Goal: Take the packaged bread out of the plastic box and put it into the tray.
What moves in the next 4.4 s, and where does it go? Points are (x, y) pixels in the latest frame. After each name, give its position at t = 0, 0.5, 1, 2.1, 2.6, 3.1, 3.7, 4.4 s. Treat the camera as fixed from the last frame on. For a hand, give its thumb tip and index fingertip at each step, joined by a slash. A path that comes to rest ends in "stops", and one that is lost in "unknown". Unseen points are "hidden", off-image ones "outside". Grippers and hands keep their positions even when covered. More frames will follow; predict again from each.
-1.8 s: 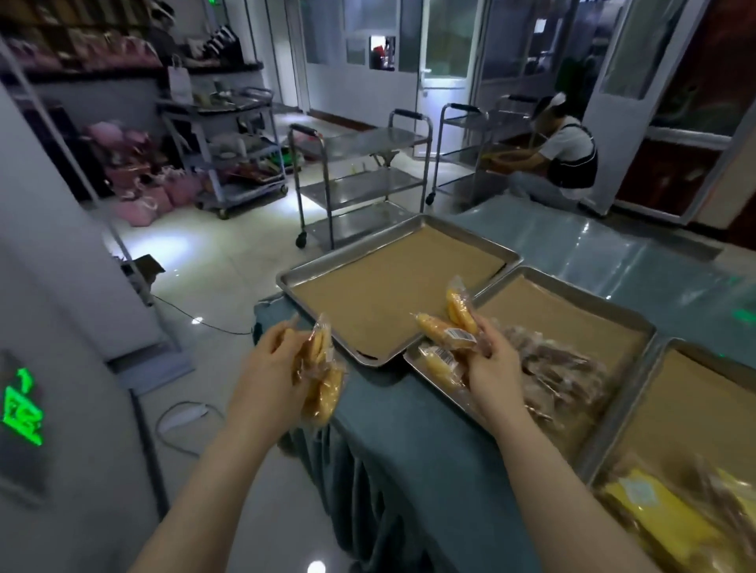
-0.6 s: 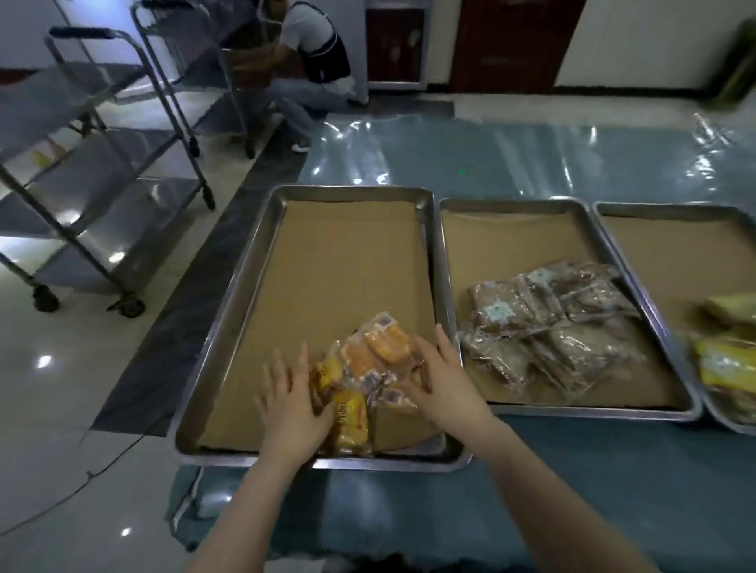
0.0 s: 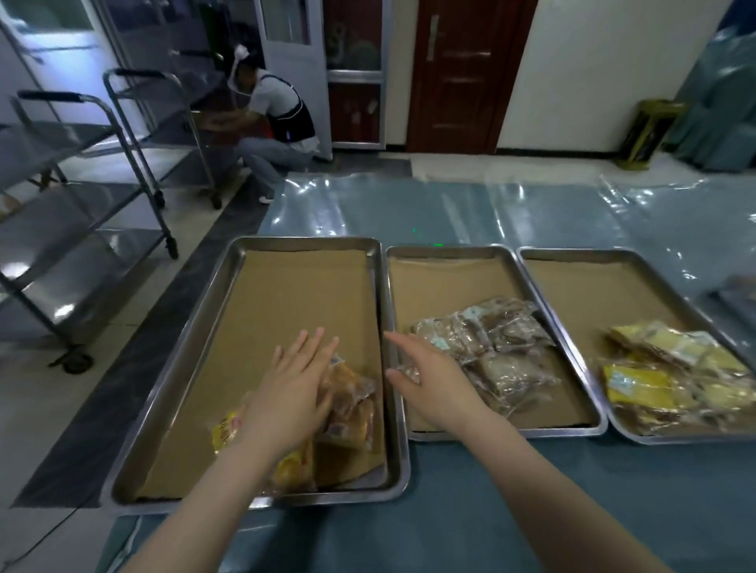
left hand: (337, 379)/(333, 325) (644, 321)/(635, 272) outside outside outside outside outside outside
right hand: (386, 368)/(385, 327) (712, 333)/(693, 301) outside outside outside outside outside outside

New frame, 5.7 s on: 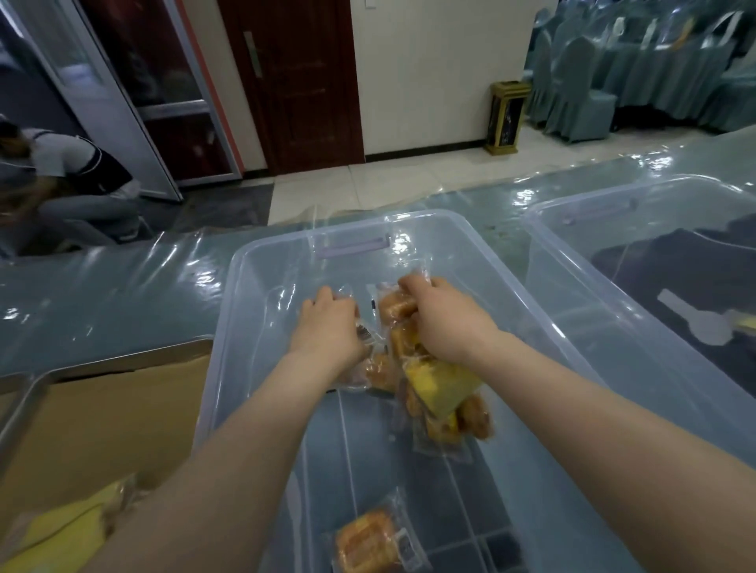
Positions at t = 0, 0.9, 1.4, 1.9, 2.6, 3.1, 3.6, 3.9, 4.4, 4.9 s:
bunch of clear-wrapped golden buns: (402, 321) (192, 316) outside outside outside outside outside outside outside hidden
bunch of yellow-wrapped small breads: (352, 337) (42, 299) outside outside outside outside outside outside outside hidden
wrapped square yellow cake slice: (441, 383) (172, 529) hidden hidden outside outside outside outside outside outside
left hand: (361, 339)/(355, 311) outside unknown
right hand: (429, 315)/(403, 284) (174, 314)/(98, 230) unknown

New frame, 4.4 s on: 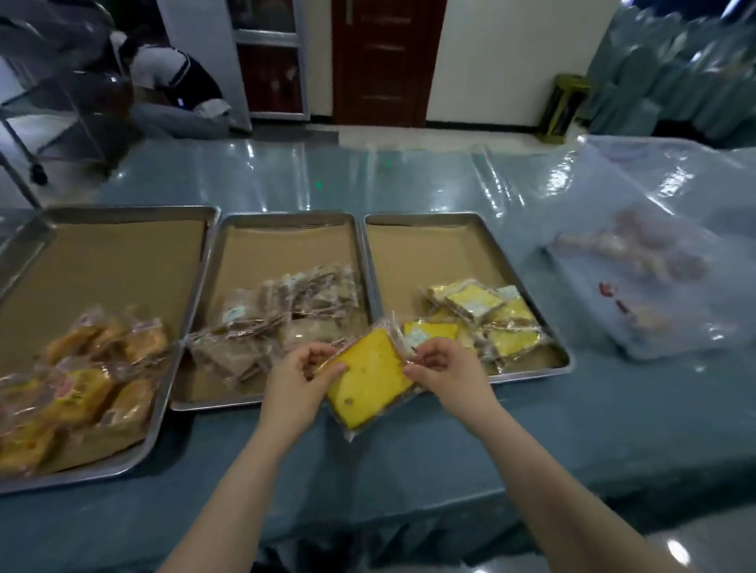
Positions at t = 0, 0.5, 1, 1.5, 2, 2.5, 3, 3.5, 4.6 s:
wrapped square yellow cake slice: (369, 378) (480, 305) (486, 296) (482, 297) stops
bunch of wrapped golden bread rolls: hidden hidden hidden hidden hidden hidden (631, 287) (633, 295) (668, 224)
left hand: (342, 367)/(336, 352) (409, 301)/(414, 293) (481, 293)/(482, 279) (672, 211)/(680, 187) (731, 213)/(730, 186) (694, 225)/(671, 190) (687, 224)/(667, 196) (684, 223)/(666, 202) (671, 184)/(665, 178)
right hand: (401, 370)/(413, 360) (512, 311)/(518, 315) (529, 298)/(523, 274) (704, 230)/(688, 214) outside (668, 256)/(639, 231) (641, 294)/(611, 263) (645, 298)/(621, 283) (686, 211)/(666, 206)

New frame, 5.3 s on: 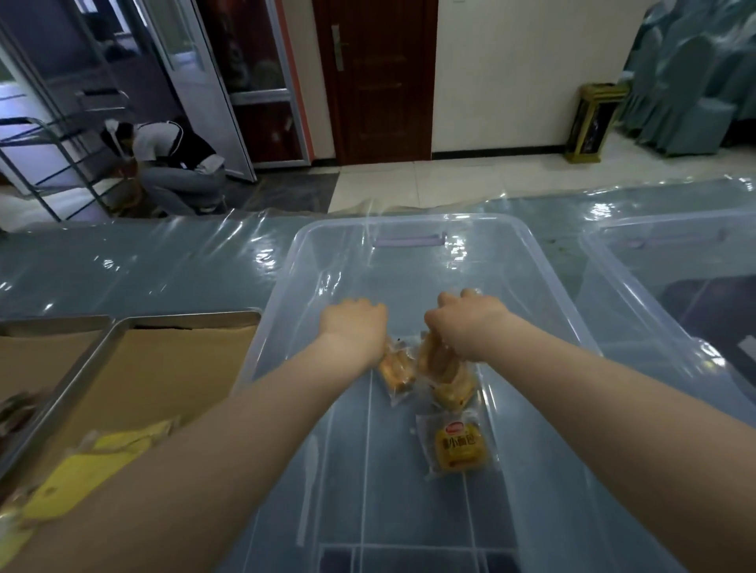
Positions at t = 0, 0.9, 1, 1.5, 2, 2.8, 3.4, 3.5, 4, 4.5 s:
bunch of wrapped golden bread rolls: (439, 354) (430, 363) (427, 355) (244, 295) outside outside outside outside outside outside
pair of wrapped golden buns: (392, 362) (389, 378) (388, 374) (202, 296) outside outside outside outside outside outside
left hand: (383, 333)/(375, 312) (391, 387)/(383, 362) (383, 379)/(381, 356) (218, 344)/(187, 264) outside outside outside outside outside outside
right hand: (458, 335)/(439, 320) (453, 358)/(438, 340) (449, 344)/(442, 334) (317, 300)/(307, 279) outside outside outside outside outside outside

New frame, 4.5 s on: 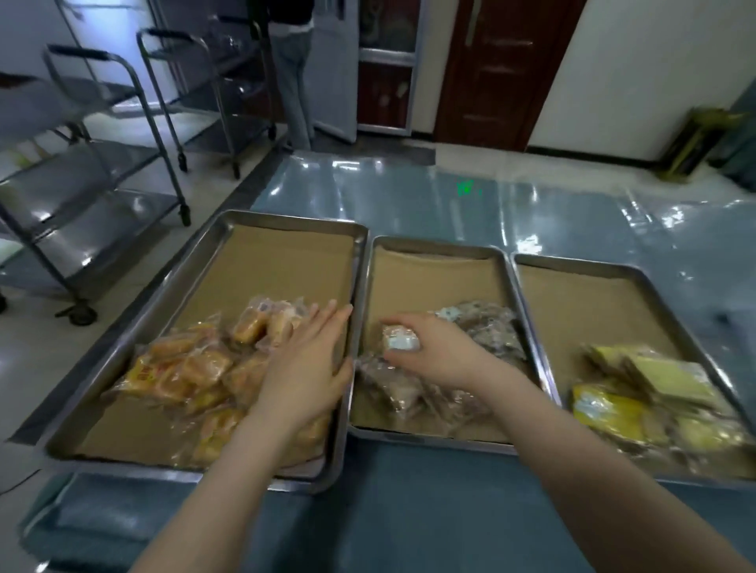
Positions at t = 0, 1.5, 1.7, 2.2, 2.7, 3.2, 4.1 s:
left hand: (352, 354)/(348, 301) outside outside outside outside outside outside
right hand: (381, 351)/(379, 314) outside outside outside outside outside outside

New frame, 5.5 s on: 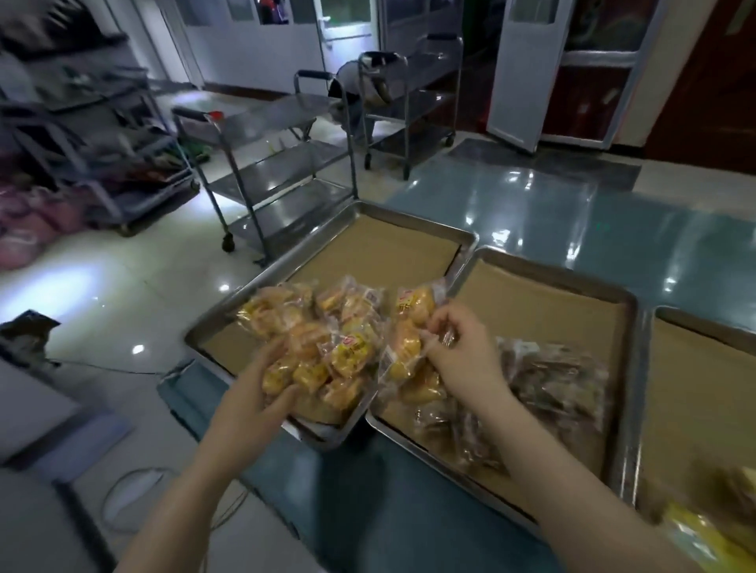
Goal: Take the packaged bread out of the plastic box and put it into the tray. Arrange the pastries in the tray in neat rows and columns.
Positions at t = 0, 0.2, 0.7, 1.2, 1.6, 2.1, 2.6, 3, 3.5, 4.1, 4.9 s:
bunch of small breads in printed wrappers: (413, 345) (363, 370) (329, 344) (351, 334) stops
wrapped square brown pastry: hidden (472, 358) (472, 358) (472, 358) (472, 358) (472, 358) (472, 358) (474, 320) (493, 276) (505, 276) (517, 268)
wrapped square brown pastry: (567, 369) (567, 369) (567, 369) (567, 369) (567, 369) (567, 369) (567, 369) (541, 335) (566, 295) (578, 301) (583, 298)
left hand: (298, 383)/(289, 338) (248, 361)/(237, 327) (253, 362)/(254, 330) (253, 370)/(252, 332) (243, 344)/(247, 306) (358, 351)/(372, 318) (448, 385)/(468, 345) (460, 329)/(458, 307) (479, 273)/(468, 259) (517, 314)/(513, 282) (496, 340)/(508, 313)
right hand: (416, 337)/(426, 339) (369, 357)/(375, 360) (284, 360)/(298, 343) (266, 368)/(302, 332) (292, 351)/(305, 334) (459, 386)/(448, 377) (571, 384)/(559, 348) (557, 338)/(556, 335) (588, 276)/(601, 271) (565, 323)/(556, 303) (567, 323)/(565, 307)

